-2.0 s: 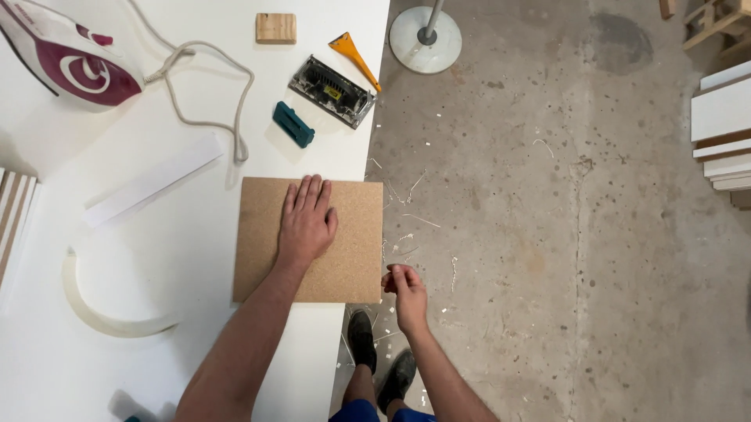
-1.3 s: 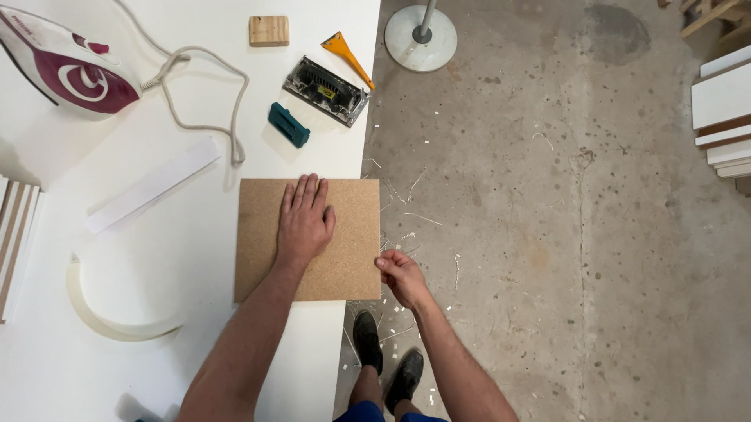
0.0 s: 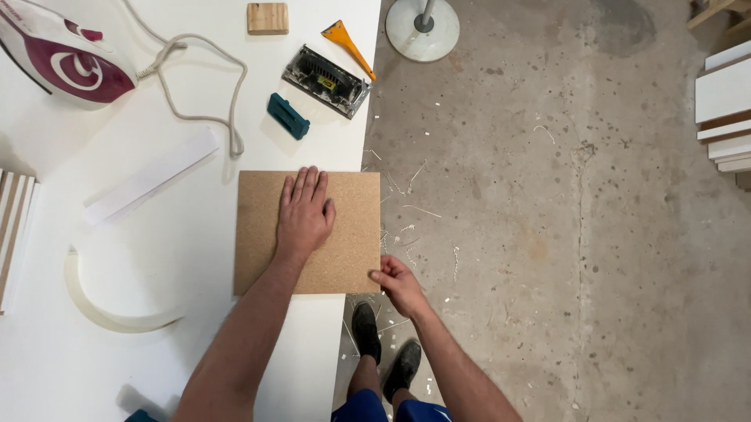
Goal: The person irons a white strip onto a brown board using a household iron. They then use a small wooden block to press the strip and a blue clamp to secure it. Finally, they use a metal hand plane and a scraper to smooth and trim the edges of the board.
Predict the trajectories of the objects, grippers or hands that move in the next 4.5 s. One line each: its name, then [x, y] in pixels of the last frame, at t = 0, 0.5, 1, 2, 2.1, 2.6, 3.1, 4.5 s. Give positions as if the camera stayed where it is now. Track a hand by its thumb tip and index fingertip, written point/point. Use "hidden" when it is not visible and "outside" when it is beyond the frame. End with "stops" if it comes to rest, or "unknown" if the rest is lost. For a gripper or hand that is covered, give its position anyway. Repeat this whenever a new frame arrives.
brown square board: [307, 232] [308, 233] [311, 251] [308, 234] [310, 236] [314, 236] [314, 228] [313, 228]
teal edge trimmer: [287, 116] [287, 116] [287, 116] [287, 116] [287, 116] [284, 109] [394, 298] [401, 140]
left hand: [331, 202]/[325, 174] [337, 214]/[338, 193] [362, 317]/[374, 272] [357, 195]/[341, 170] [359, 198]/[342, 175] [353, 201]/[343, 183] [358, 186]/[347, 168] [358, 188]/[348, 170]
right hand: [369, 273]/[370, 262] [393, 277]/[385, 275] [399, 274]/[415, 245] [374, 243]/[376, 242] [376, 225]/[388, 215] [278, 108]/[290, 82] [397, 289]/[397, 273] [400, 132]/[406, 127]

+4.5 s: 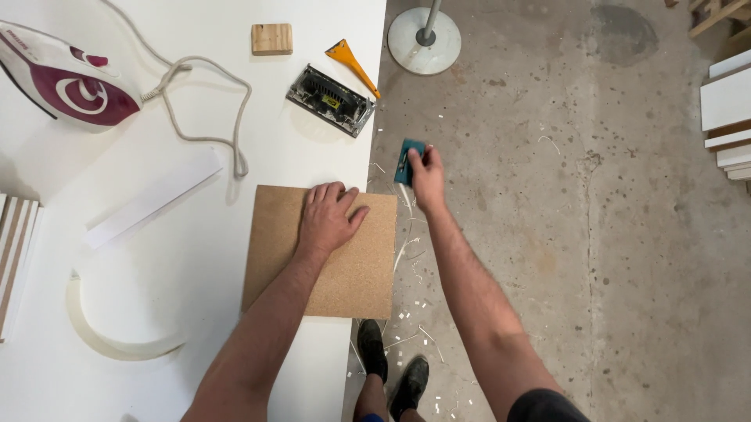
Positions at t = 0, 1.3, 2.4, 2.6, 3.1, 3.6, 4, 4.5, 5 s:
teal edge trimmer: [410, 162] [398, 286] [450, 189] [451, 184] [274, 146] stops
metal hand sander with black handle: [331, 101] [331, 101] [331, 101] [331, 101] [331, 101] [383, 133] [400, 302] [391, 252] [388, 298]
left hand: [365, 210]/[355, 191] [364, 211]/[354, 193] [365, 210]/[355, 193] [364, 209]/[355, 193] [364, 214]/[354, 199] [363, 210]/[355, 192] [355, 199]/[352, 184] stops
right hand: [407, 153]/[413, 147] [396, 275]/[401, 259] [460, 154]/[448, 170] [443, 173]/[452, 162] [297, 132]/[296, 121] [397, 120]/[382, 127] [408, 296]/[408, 292] [396, 242]/[402, 244] [392, 292]/[398, 295]

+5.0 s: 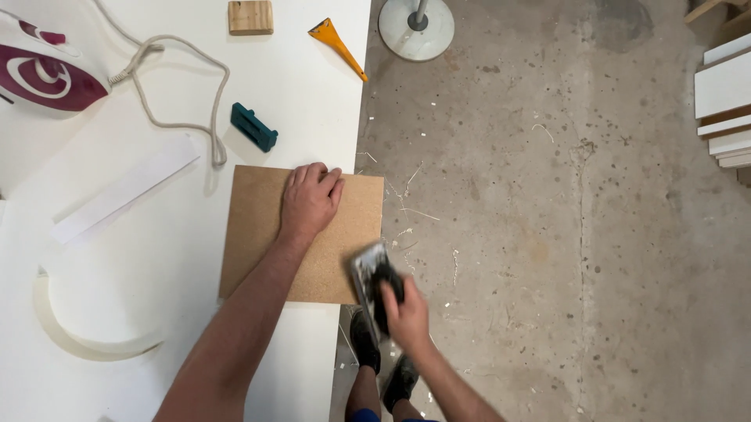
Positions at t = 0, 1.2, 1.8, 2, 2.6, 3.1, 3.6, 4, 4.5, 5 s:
metal hand sander with black handle: [378, 290] [309, 105] [309, 105] [309, 105] [309, 105] [309, 105] [309, 105] [309, 105] [309, 105] [363, 124]
orange scraper: [337, 46] [337, 46] [380, 258] [367, 333] [364, 333] [373, 290] [379, 229] [421, 135] [339, 56] [342, 61]
right hand: [381, 284]/[388, 287] [303, 52]/[317, 62] [378, 263]/[372, 267] [367, 333]/[357, 334] [362, 330]/[355, 336] [372, 285]/[367, 295] [380, 223]/[370, 229] [414, 137]/[419, 138] [340, 59]/[350, 61] [375, 112]/[380, 92]

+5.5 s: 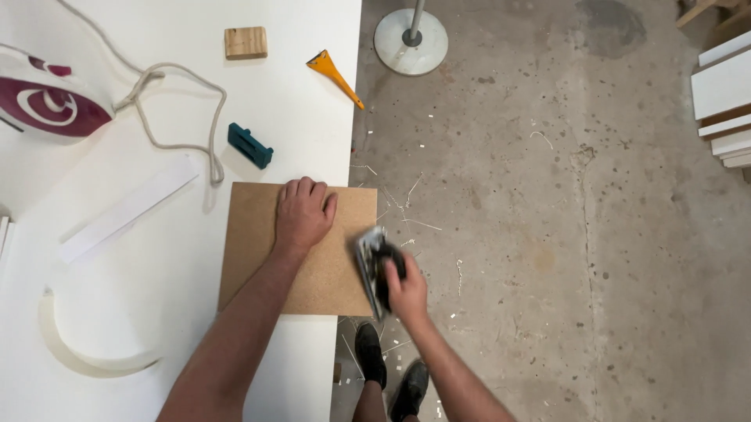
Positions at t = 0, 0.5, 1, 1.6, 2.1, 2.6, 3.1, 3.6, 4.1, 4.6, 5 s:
metal hand sander with black handle: [380, 270] [378, 258] [375, 215] [367, 258] [367, 297] [379, 313] [381, 280] [376, 225] [368, 198] [366, 209] [377, 204]
right hand: [388, 261]/[392, 252] [384, 246]/[389, 241] [379, 201]/[388, 203] [369, 256]/[381, 255] [369, 300]/[379, 290] [384, 307]/[389, 295] [388, 267]/[390, 260] [379, 214]/[388, 211] [366, 189]/[380, 191] [364, 204]/[379, 204] [381, 191]/[387, 187]

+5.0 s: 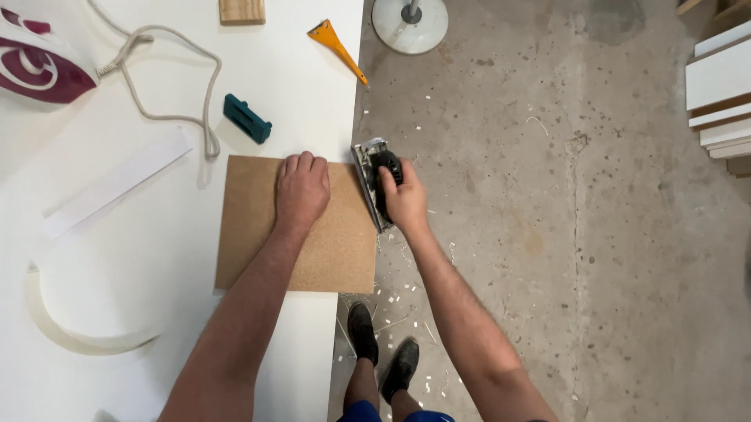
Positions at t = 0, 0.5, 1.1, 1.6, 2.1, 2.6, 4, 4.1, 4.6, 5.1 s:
metal hand sander with black handle: [378, 183] [382, 228] [371, 268] [368, 211] [365, 183] [387, 299] [366, 250] [368, 278] [380, 338] [481, 252]
left hand: [322, 169]/[321, 171] [320, 166]/[318, 170] [320, 165]/[320, 167] [322, 167]/[320, 171] [323, 169]/[321, 170] [322, 167]/[320, 167] [321, 165]/[320, 169] [322, 168]/[322, 167] [323, 163]/[324, 163] [395, 242]/[369, 194]
right hand: [383, 169]/[389, 165] [390, 215]/[392, 209] [374, 265]/[382, 259] [370, 209]/[381, 204] [365, 177]/[378, 176] [393, 290]/[396, 280] [364, 252]/[378, 251] [367, 281]/[378, 272] [383, 340]/[390, 325] [485, 243]/[493, 233]

